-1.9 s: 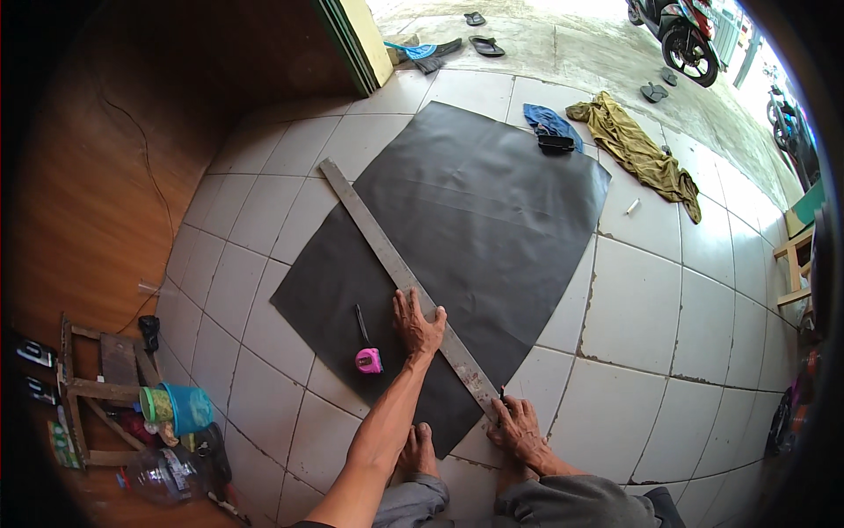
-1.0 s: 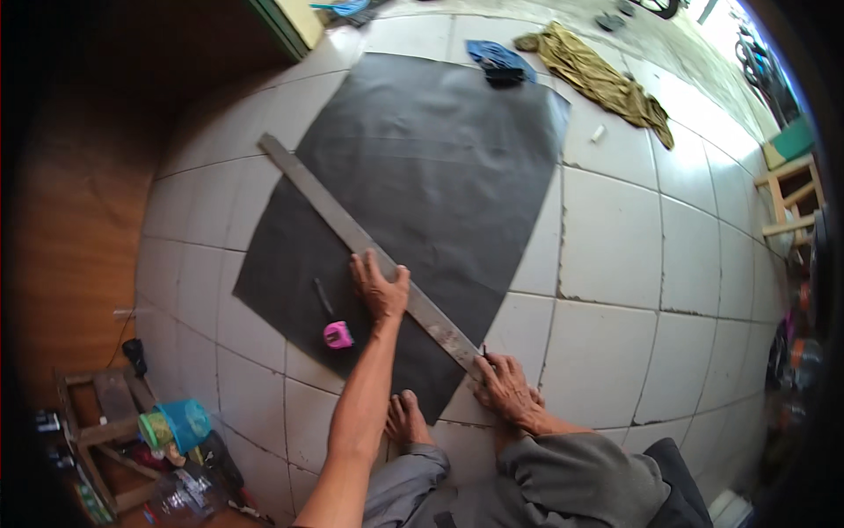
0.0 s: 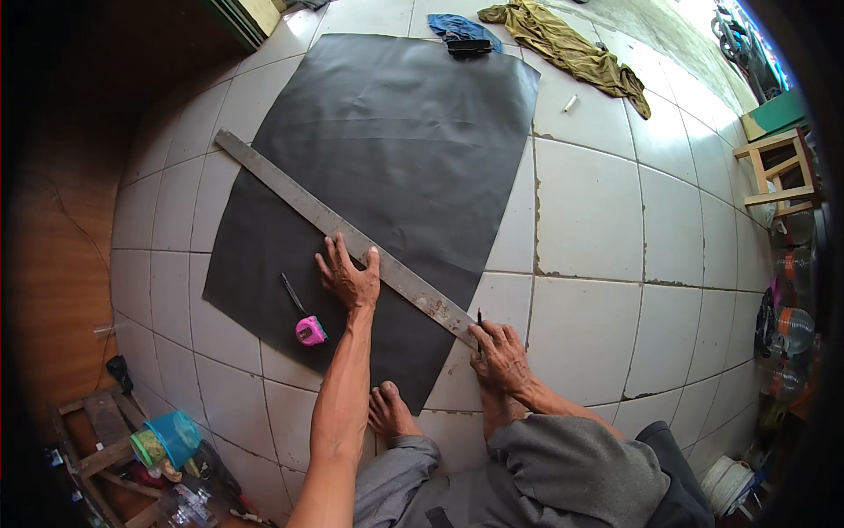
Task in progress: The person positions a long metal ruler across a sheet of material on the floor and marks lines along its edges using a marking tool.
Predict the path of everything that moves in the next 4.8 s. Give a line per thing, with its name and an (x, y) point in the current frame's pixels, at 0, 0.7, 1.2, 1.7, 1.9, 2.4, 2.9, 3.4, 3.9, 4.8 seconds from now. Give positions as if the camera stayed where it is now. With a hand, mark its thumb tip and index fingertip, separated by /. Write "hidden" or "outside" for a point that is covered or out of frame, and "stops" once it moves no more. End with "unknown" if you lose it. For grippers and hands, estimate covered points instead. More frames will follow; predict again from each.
long metal ruler: (346, 238) (339, 224) (334, 216) (333, 224) (335, 228) (341, 221) (332, 214) (323, 208) stops
black marking pencil: (480, 319) (481, 326) (482, 325) (475, 327) (475, 328) (483, 313) (300, 166) (264, 145) (468, 301) (286, 162)
left hand: (372, 250)/(337, 233) (369, 230)/(331, 220) (353, 215)/(314, 207) (351, 228)/(310, 206) (355, 254)/(311, 209) (365, 250)/(314, 204) unknown
right hand: (478, 355)/(474, 326) (483, 356)/(475, 330) (485, 352)/(476, 329) (477, 358)/(470, 330) (478, 359)/(471, 331) (479, 353)/(478, 301) (303, 169)/(304, 162) (268, 146)/(273, 146) (468, 308)/(469, 305) (288, 168)/(293, 163)

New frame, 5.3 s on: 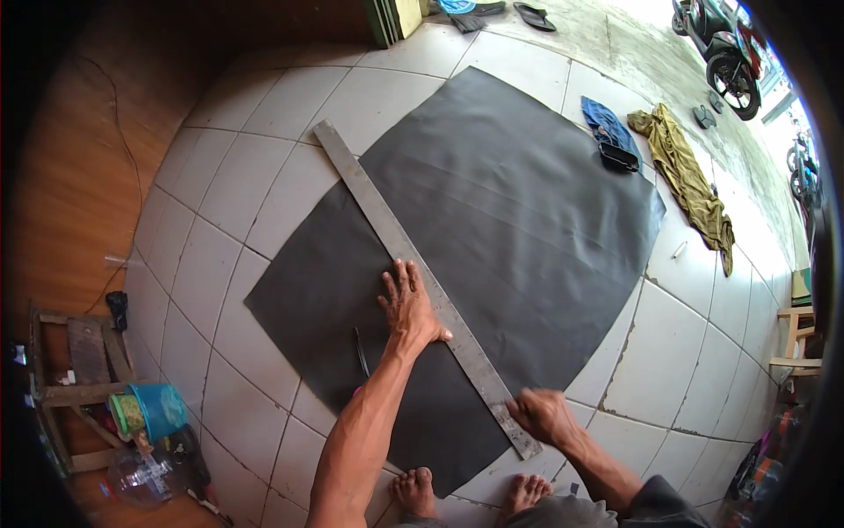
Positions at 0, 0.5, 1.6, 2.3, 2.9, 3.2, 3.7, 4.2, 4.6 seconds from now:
long metal ruler: (424, 267) (423, 268) (440, 269) (427, 256) (434, 262) (430, 271) (423, 271) (429, 270) (430, 276)
black marking pencil: (514, 407) (364, 152) (385, 234) (342, 171) (361, 191) (419, 252) (396, 288) (405, 271) (497, 425)
right hand: (510, 400)/(526, 403) (359, 158)/(374, 162) (383, 246)/(396, 241) (344, 179)/(355, 173) (361, 204)/(367, 201) (439, 266)/(436, 254) (399, 339)/(391, 304) (406, 315)/(397, 291) (493, 449)/(489, 426)

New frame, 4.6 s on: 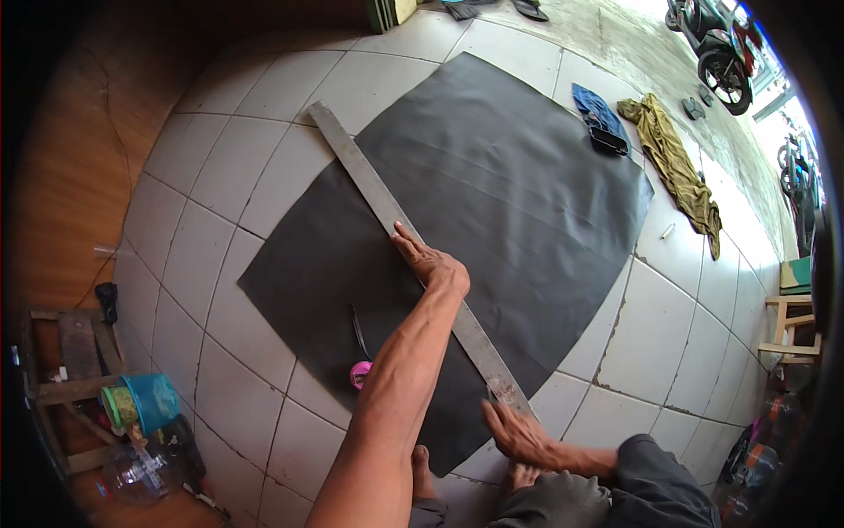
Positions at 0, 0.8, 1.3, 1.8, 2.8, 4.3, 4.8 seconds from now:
long metal ruler: (422, 253) (426, 261) (426, 271) (498, 260) (575, 216) (451, 256) (450, 251)
black leather-like sheet: (451, 240) (451, 240) (451, 240) (453, 239) (351, 231) (439, 265) (439, 265)
black marking pencil: (493, 400) (513, 427) (526, 381) (596, 368) hidden (536, 390) (525, 389)
pink tape measure: (361, 375) (361, 375) (361, 375) (333, 409) (325, 449) stops
left hand: (443, 273)/(421, 249) (437, 305)/(418, 250) (418, 310)/(390, 264) (335, 342)/(325, 316) (373, 278)/(350, 253) (445, 271)/(434, 239) (449, 267)/(435, 234)
right hand: (491, 425)/(485, 402) (513, 444)/(507, 428) (501, 411)/(519, 388) (582, 392)/(586, 394) (603, 385)/(597, 398) (498, 422)/(523, 395) (491, 423)/(516, 395)

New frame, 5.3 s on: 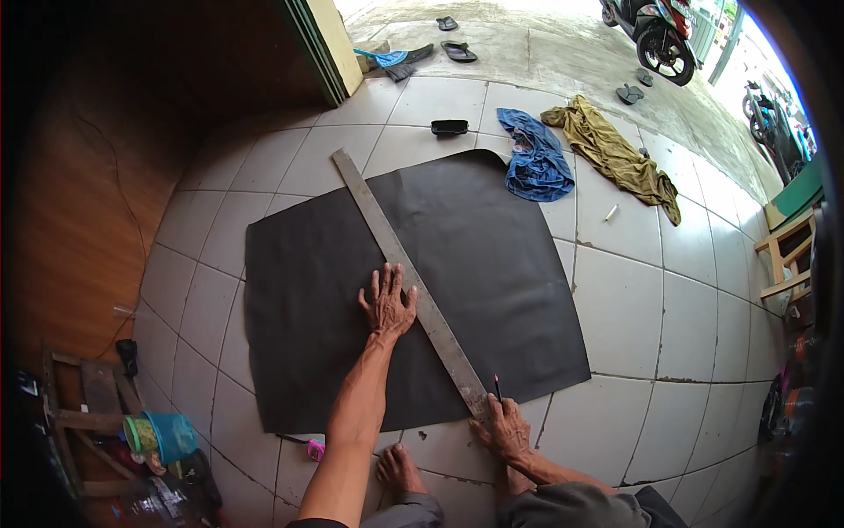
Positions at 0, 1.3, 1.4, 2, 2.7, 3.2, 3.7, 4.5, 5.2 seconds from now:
long metal ruler: (407, 276) (415, 307) (416, 307) (414, 302) (414, 297) (408, 289) stops
black marking pencil: (498, 388) (501, 416) (497, 417) (492, 421) (485, 428) stops
right hand: (474, 425)/(492, 395) (483, 451)/(494, 427) (479, 454)/(489, 431) (479, 456)/(486, 431) (484, 455)/(488, 434) stops

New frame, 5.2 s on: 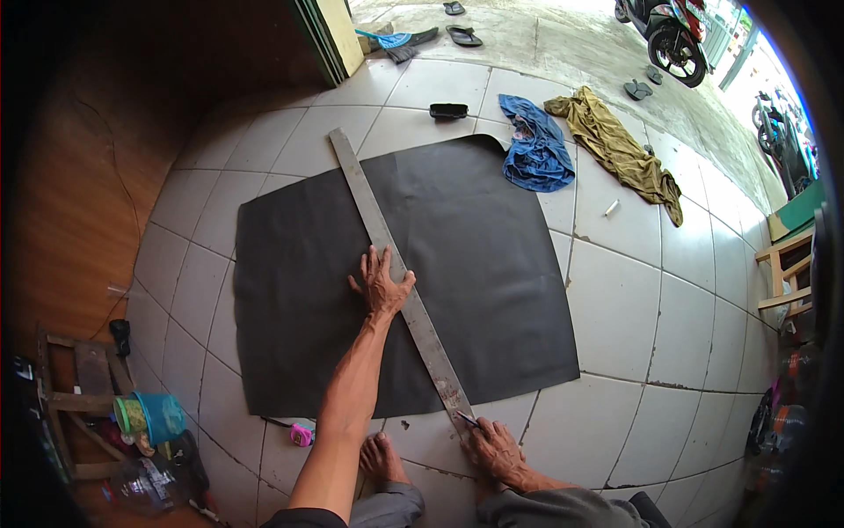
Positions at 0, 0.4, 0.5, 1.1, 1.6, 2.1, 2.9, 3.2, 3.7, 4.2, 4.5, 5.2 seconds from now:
long metal ruler: (398, 275) (400, 276) (396, 276) (401, 269) (397, 255) (397, 255) (396, 255) (394, 259) (399, 269) (373, 274) (413, 266) (420, 266)
black leather-like sheet: (401, 279) (401, 279) (401, 279) (401, 279) (401, 279) (401, 279) (401, 279) (401, 279) (401, 279) (404, 281) (356, 281) (389, 243)
black marking pencil: (468, 420) (470, 418) (468, 417) (427, 247) (368, 159) (472, 382) (362, 145) (400, 226) (477, 395) (442, 407) (511, 379) (511, 384)
left hand: (410, 276)/(387, 247) (417, 296)/(388, 245) (412, 307)/(386, 246) (416, 313)/(387, 243) (420, 317)/(391, 247) unknown
right hand: (467, 447)/(473, 431) (469, 445)/(473, 426) (469, 446)/(472, 425) (423, 247)/(426, 244) (365, 156)/(368, 154) (471, 391)/(470, 378) (358, 155)/(369, 158) (398, 236)/(406, 233) (467, 407)/(476, 395) (436, 415)/(444, 408) (492, 385)/(507, 380) (497, 380)/(500, 372)

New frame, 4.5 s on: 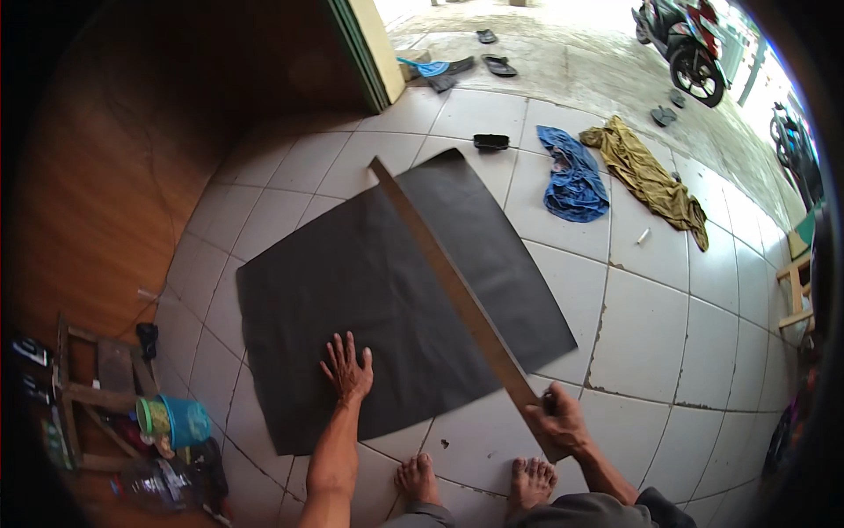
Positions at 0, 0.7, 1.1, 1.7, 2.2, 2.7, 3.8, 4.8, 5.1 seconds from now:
long metal ruler: (459, 293) (465, 293) (398, 310) (400, 319) (398, 321) (407, 327) (409, 324) stops
black leather-like sheet: (396, 306) (431, 270) (440, 291) stops
black marking pencil: (549, 401) (548, 406) (492, 417) hidden hidden (509, 434) (514, 431) (517, 426) (523, 428)
left hand: (368, 351)/(348, 332) (437, 339)/(412, 315) (426, 380)/(411, 360) (407, 324)/(388, 305) (403, 322)/(384, 305) (397, 317)/(380, 300) (401, 318)/(381, 300) (398, 318)/(378, 300) (416, 311)/(386, 300)
right hand: (531, 407)/(544, 402) (535, 403)/(537, 395) (485, 420)/(488, 405) (480, 418)/(480, 394) (479, 419)/(480, 396) (500, 440)/(505, 430) (504, 438)/(515, 424) (500, 446)/(510, 420) (507, 450)/(511, 421)

